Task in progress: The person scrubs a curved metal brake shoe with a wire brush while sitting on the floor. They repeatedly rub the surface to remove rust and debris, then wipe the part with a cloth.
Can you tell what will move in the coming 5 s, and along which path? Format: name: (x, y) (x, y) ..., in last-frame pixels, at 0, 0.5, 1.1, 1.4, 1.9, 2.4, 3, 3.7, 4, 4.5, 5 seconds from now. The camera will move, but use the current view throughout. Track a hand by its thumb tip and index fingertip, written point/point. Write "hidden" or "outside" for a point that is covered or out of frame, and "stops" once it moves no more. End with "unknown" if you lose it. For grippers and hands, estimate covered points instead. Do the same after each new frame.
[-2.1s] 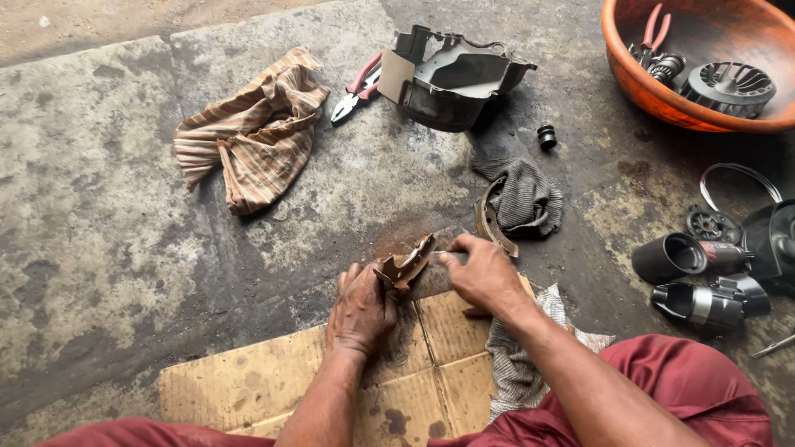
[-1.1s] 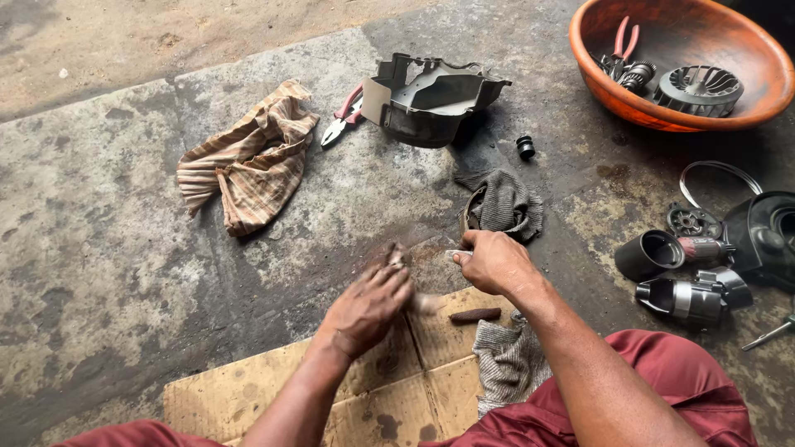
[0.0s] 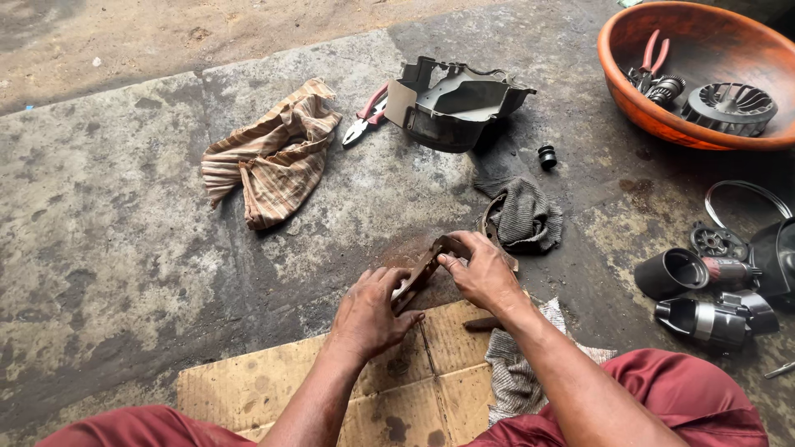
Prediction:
small flat scrubbing tool: (452, 257) (456, 251) (441, 259) (423, 284) (428, 284) (425, 285) (432, 274) (435, 277) (428, 292) (423, 285) (422, 292)
left hand: (419, 317)/(405, 277) (413, 313)/(410, 296) (405, 280)/(393, 270) (403, 286)/(398, 276) (400, 282)/(398, 264) (400, 286)/(400, 275) (396, 288)/(405, 270) (394, 293)/(405, 270) (395, 295)/(395, 281) (396, 286)/(404, 261) (399, 288)/(399, 265)
right hand: (441, 257)/(450, 239) (444, 257)/(450, 254) (450, 259)/(455, 269) (444, 275)/(442, 286) (442, 277)/(449, 290) (438, 278)/(445, 287) (437, 273)/(443, 281) (432, 280)/(438, 285) (435, 284)/(439, 282) (443, 272)/(445, 290) (437, 281)/(442, 291)

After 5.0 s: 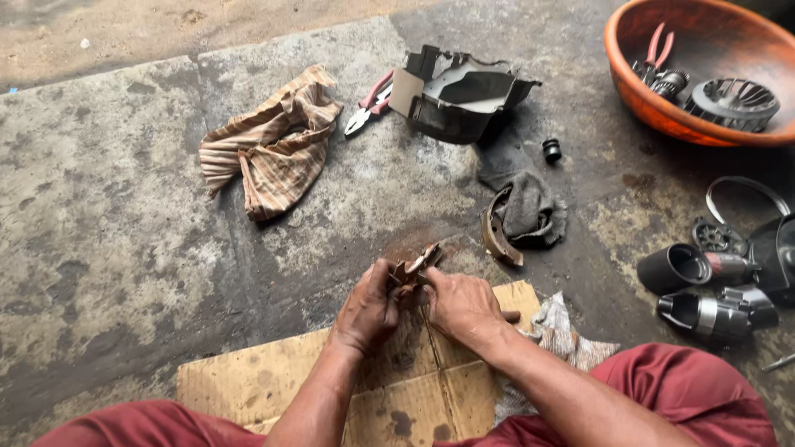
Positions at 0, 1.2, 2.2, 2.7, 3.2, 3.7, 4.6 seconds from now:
small flat scrubbing tool: (425, 282) (428, 279) (456, 238) (454, 245) (449, 256) stops
left hand: (403, 277)/(403, 253) (399, 276)/(401, 247) (409, 271)/(391, 239) (428, 291)/(411, 252) (435, 290)/(412, 258) (431, 286)/(413, 259) (422, 287)/(412, 277)
right hand: (440, 270)/(444, 281) (435, 276)/(438, 264) (444, 246)/(451, 243) (460, 253)/(459, 257) (454, 254)/(456, 252) (455, 260)/(454, 255) (459, 266)/(454, 276)

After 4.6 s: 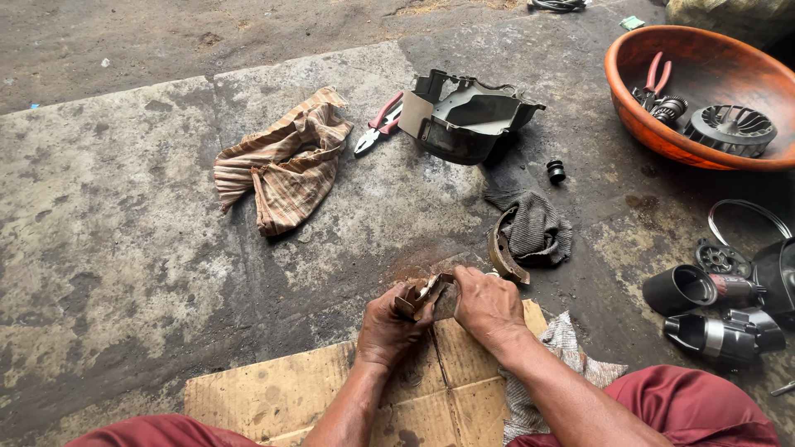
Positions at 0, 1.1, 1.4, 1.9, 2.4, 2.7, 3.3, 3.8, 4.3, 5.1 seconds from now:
rusty curved brake shoe: (422, 297) (422, 296) (422, 293) (421, 295) (420, 294) (404, 273) stops
small flat scrubbing tool: (451, 278) (454, 277) (445, 282) (452, 278) (473, 253) (467, 268) (448, 282) (432, 288) (452, 287) (447, 274)
left hand: (430, 306)/(421, 295) (432, 305)/(427, 294) (431, 303)/(428, 288) (432, 303)/(427, 294) (430, 300)/(423, 292) (421, 282)/(392, 252) (406, 269)/(378, 230) (410, 286)/(389, 240) stops
right hand: (467, 285)/(462, 296) (462, 284)/(460, 293) (466, 286)/(462, 296) (472, 280)/(454, 277) (480, 260)/(478, 264) (476, 273)/(475, 269) (456, 283)/(451, 275) (448, 292)/(439, 289) (473, 282)/(450, 282) (465, 270)/(449, 275)

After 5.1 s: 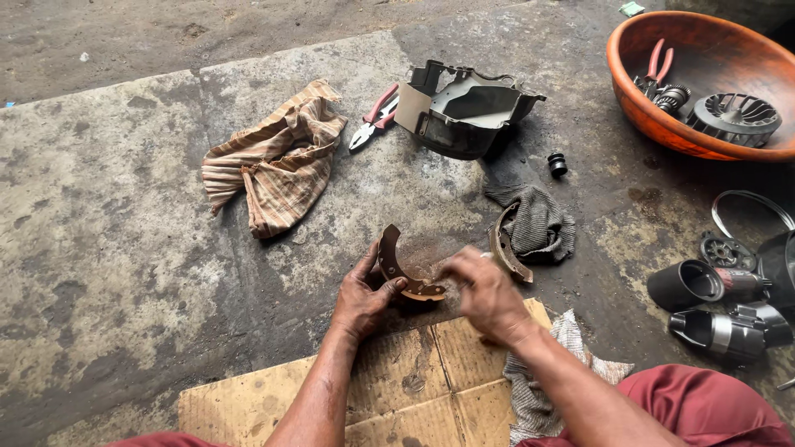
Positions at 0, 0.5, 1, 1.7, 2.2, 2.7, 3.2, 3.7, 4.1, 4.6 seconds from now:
small flat scrubbing tool: (445, 276) (431, 285) (448, 263) (426, 285) (444, 280) (445, 284) (456, 262) (447, 256) (467, 263) (443, 284)
left hand: (406, 284)/(379, 239) (404, 284)/(375, 240) (401, 283)/(376, 240) (403, 284)/(379, 239) (401, 283)/(378, 238) (403, 284)/(377, 240) (412, 286)/(381, 241) (408, 291)/(370, 266) (399, 287)/(370, 246) (419, 288)/(397, 258)
right hand: (463, 272)/(447, 277) (452, 278)/(438, 284) (452, 276)/(442, 275) (448, 289)/(433, 290) (450, 286)/(445, 287) (450, 291)/(450, 296) (463, 270)/(467, 268) (454, 263)/(453, 256) (477, 272)/(468, 245) (428, 287)/(425, 295)

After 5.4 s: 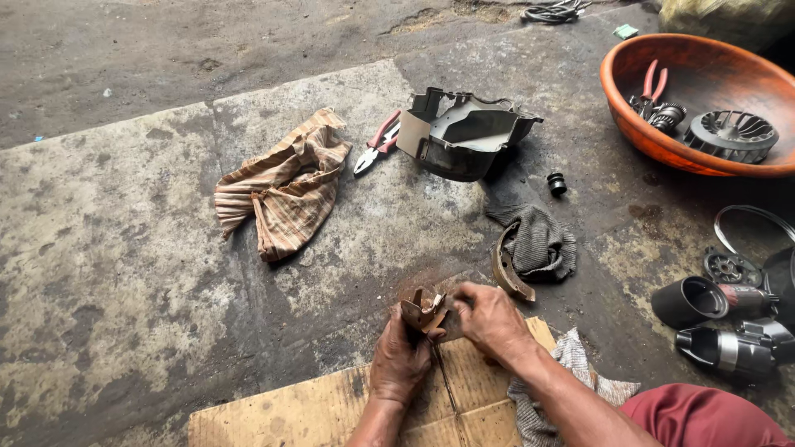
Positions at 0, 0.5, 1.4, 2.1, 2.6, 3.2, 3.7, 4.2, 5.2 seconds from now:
left hand: (438, 330)/(417, 307) (435, 329)/(411, 305) (440, 332)/(419, 302) (434, 330)/(420, 303) (439, 333)/(423, 312) (439, 333)/(421, 308) (436, 333)/(419, 304) (437, 331)/(418, 303) (425, 325)/(402, 295)
right hand: (459, 302)/(456, 305) (455, 299)/(456, 302) (449, 301)/(457, 301) (452, 298)/(456, 296) (445, 305)/(451, 300) (449, 303)/(449, 303) (444, 305)/(448, 301) (442, 307)/(448, 304) (444, 304)/(438, 301)

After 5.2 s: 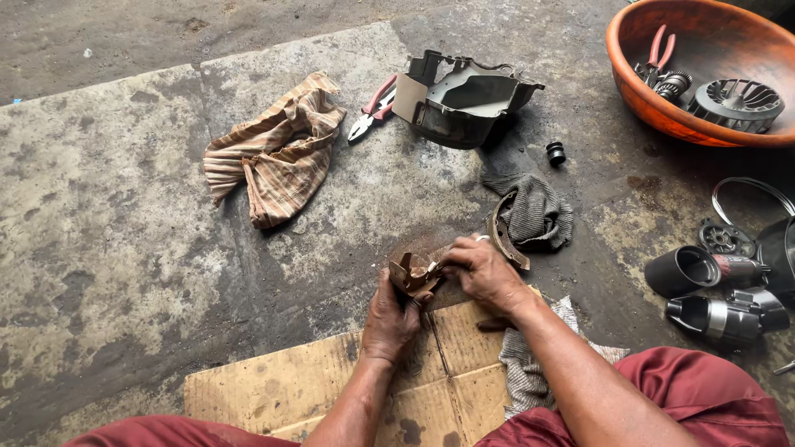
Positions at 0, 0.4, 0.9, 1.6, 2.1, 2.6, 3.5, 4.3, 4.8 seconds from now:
right hand: (442, 271)/(437, 267) (445, 271)/(438, 265) (447, 266)/(439, 259) (444, 268)/(445, 270) (446, 268)/(436, 270) (442, 264)/(443, 266) (450, 264)/(444, 263) (448, 269)/(449, 265) (462, 268)/(454, 274)

